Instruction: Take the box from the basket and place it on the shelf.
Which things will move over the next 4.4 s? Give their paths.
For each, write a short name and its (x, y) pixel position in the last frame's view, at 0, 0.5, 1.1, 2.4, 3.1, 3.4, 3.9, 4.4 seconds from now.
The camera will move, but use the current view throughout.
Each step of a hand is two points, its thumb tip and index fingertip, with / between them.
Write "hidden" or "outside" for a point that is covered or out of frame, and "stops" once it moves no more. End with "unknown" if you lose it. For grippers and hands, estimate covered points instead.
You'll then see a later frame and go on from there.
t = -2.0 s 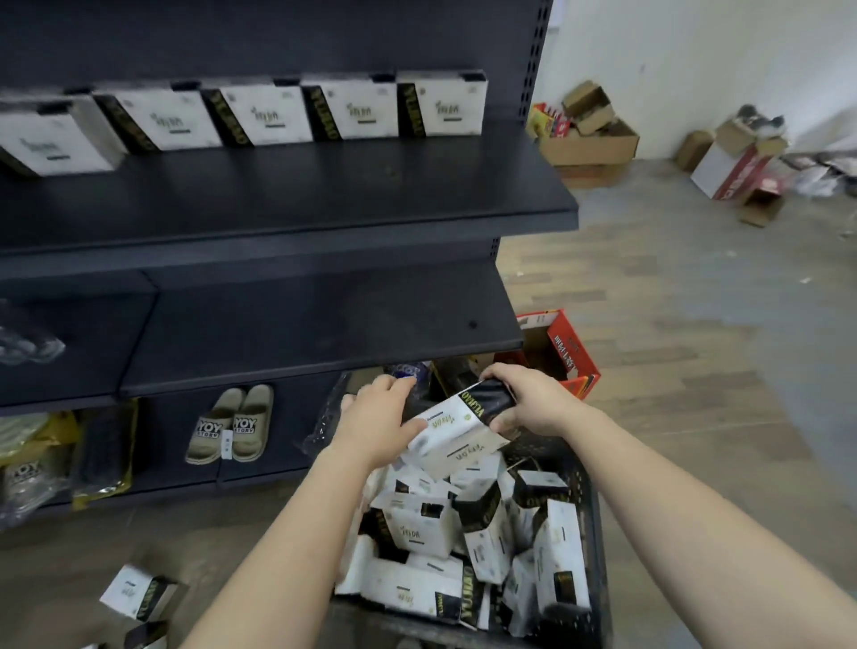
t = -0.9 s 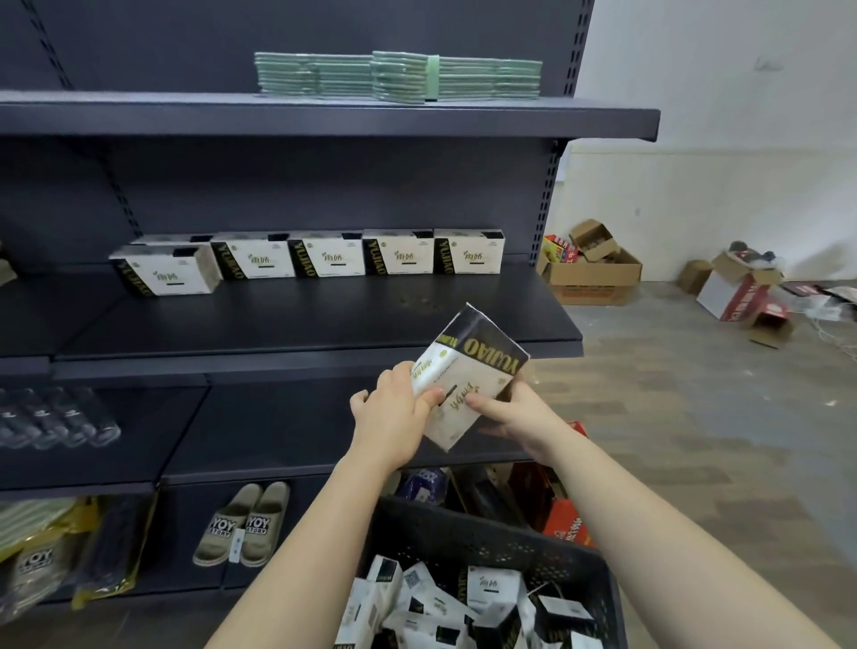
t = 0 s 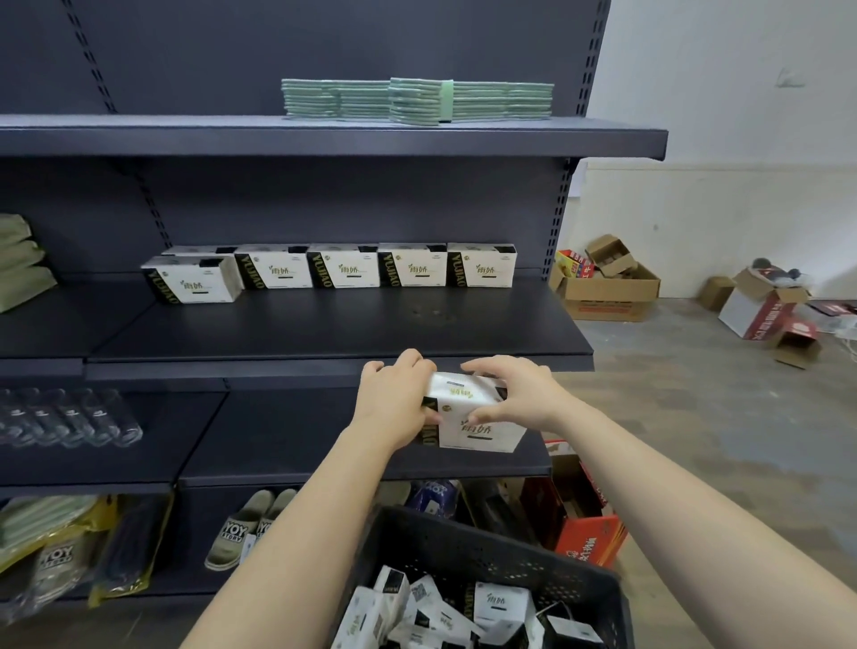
white and black tissue pack: (471, 412) (451, 399) (352, 341) (262, 291) (267, 280) stops
left hand: (442, 408)/(435, 365) (427, 403)/(408, 349) (288, 345)/(275, 303) (212, 317)/(208, 291) (219, 313)/(216, 291) (221, 314)/(217, 291) (248, 317)/(246, 288) (326, 344)/(324, 311)
right hand: (465, 416)/(460, 363) (465, 408)/(461, 360) (358, 348)/(373, 309) (267, 300)/(279, 267) (273, 288)/(282, 258) (273, 289)/(281, 257) (291, 300)/(311, 277) (370, 334)/(386, 315)

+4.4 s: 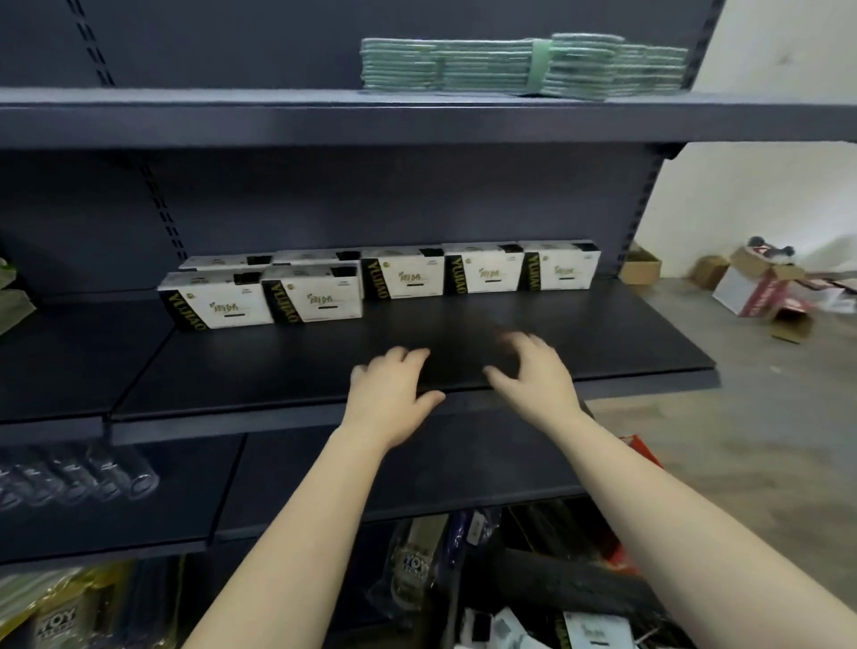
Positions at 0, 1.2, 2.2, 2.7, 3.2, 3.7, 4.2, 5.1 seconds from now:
white and black tissue pack: hidden outside outside outside outside (675, 550) (700, 523) (697, 477)
left hand: (443, 386)/(428, 341) (634, 619)/(597, 561) outside outside outside/(542, 608) (598, 521)/(570, 466) (602, 499)/(578, 454) (612, 480)/(561, 396)
right hand: (487, 367)/(498, 340) (678, 631)/(668, 586) outside outside outside/(607, 642) (660, 532)/(640, 481) (679, 496)/(652, 434) (645, 458)/(636, 403)

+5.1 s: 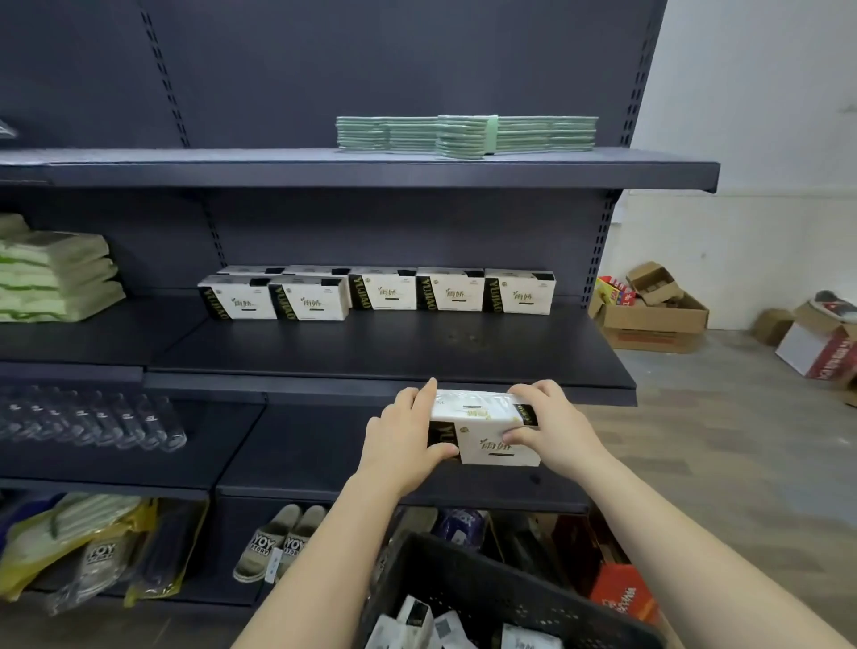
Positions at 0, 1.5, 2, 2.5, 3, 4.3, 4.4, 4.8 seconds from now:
white and black tissue pack: (485, 427) (387, 322) (376, 301) stops
left hand: (457, 440)/(431, 373) (364, 355)/(360, 333) (353, 338)/(350, 320) (356, 338)/(352, 322) (382, 351)/(380, 328) (478, 618)/(472, 575) (473, 631)/(467, 587) outside/(438, 637)
right hand: (500, 434)/(507, 393) (404, 337)/(416, 308) (389, 314)/(400, 289) (386, 309)/(395, 284) (409, 347)/(423, 320) outside/(543, 618) outside/(537, 636) outside

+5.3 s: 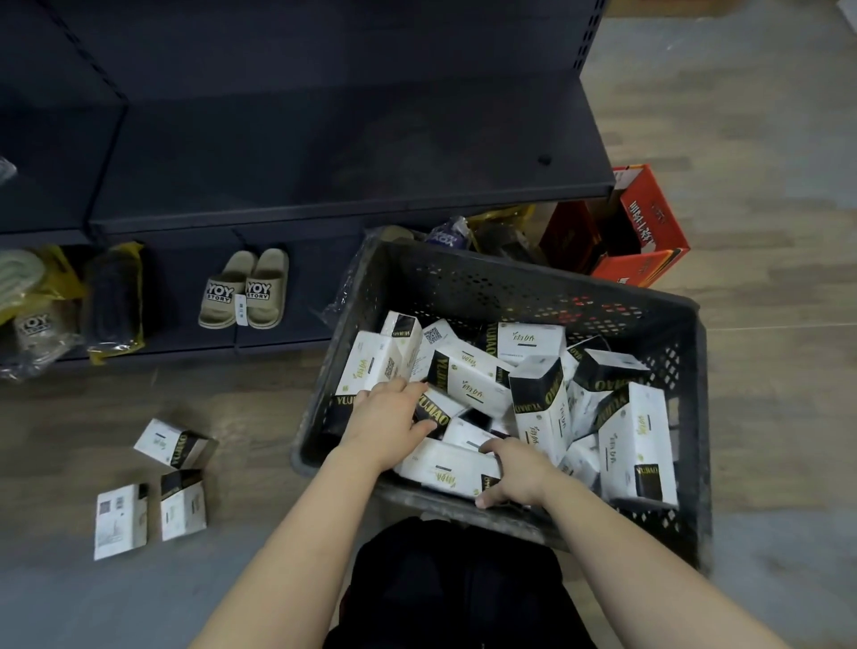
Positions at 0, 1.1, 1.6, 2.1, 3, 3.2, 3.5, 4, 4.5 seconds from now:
white and black tissue pack: (449, 468) (517, 249) outside outside outside hidden outside outside outside
left hand: (434, 415)/(427, 376) (458, 205)/(448, 141) (477, 61)/outside outside outside outside outside outside outside
right hand: (474, 505)/(481, 444) (557, 291)/(538, 241) (632, 26)/outside (596, 32)/outside outside outside outside outside outside

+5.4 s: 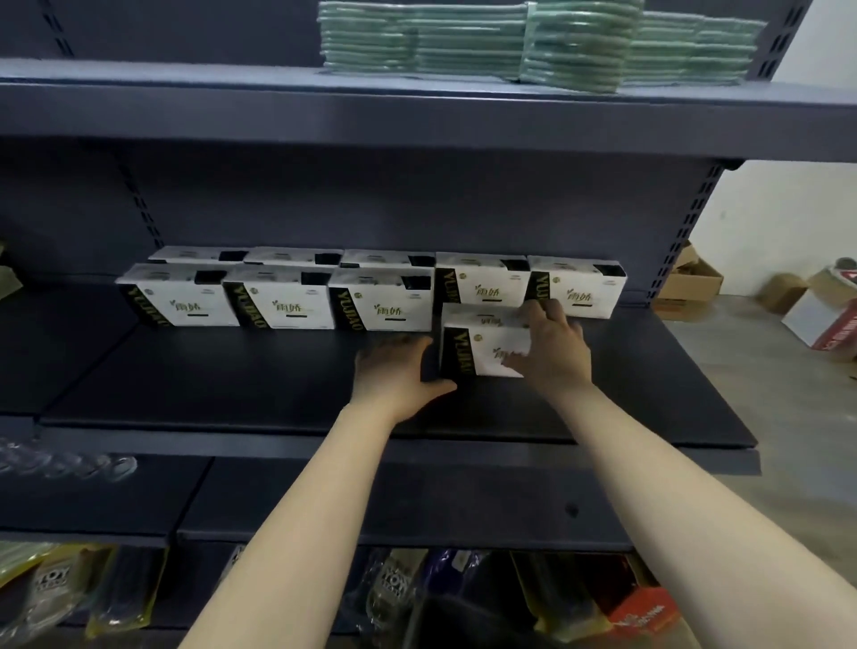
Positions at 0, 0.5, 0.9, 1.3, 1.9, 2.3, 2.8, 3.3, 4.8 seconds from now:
white and black tissue pack: (487, 341) (481, 311) (479, 305) stops
left hand: (456, 379)/(431, 332) (450, 364)/(427, 326) (441, 361)/(420, 325) (447, 372)/(427, 336) (510, 525)/(486, 459) outside outside outside outside
right hand: (504, 358)/(521, 316) (492, 327)/(506, 288) (490, 319)/(503, 282) (503, 327)/(510, 277) (578, 504)/(581, 451) outside outside outside outside

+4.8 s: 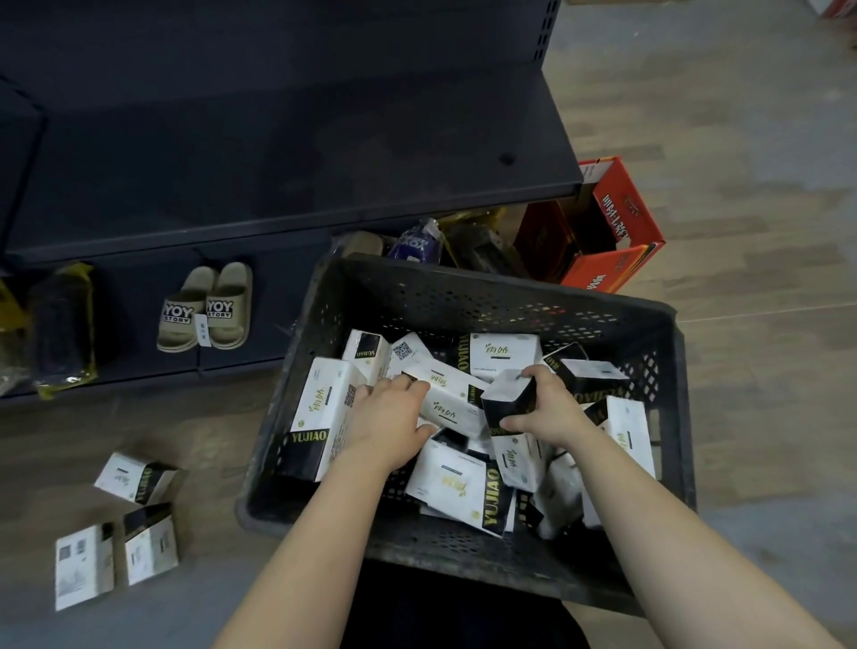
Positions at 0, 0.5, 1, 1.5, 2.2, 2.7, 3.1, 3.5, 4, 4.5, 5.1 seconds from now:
white and black tissue pack: (516, 428) (528, 361) (589, 84) (541, 21) outside outside outside outside outside outside outside
left hand: (435, 418)/(427, 377) (445, 364)/(433, 296) (527, 208)/(455, 66) (456, 51)/(423, 35) outside (482, 45)/outside outside outside unknown
right hand: (502, 425)/(522, 375) (515, 342)/(564, 281) outside/(667, 40) (642, 23)/(641, 47) outside outside outside (648, 1)/outside outside outside outside

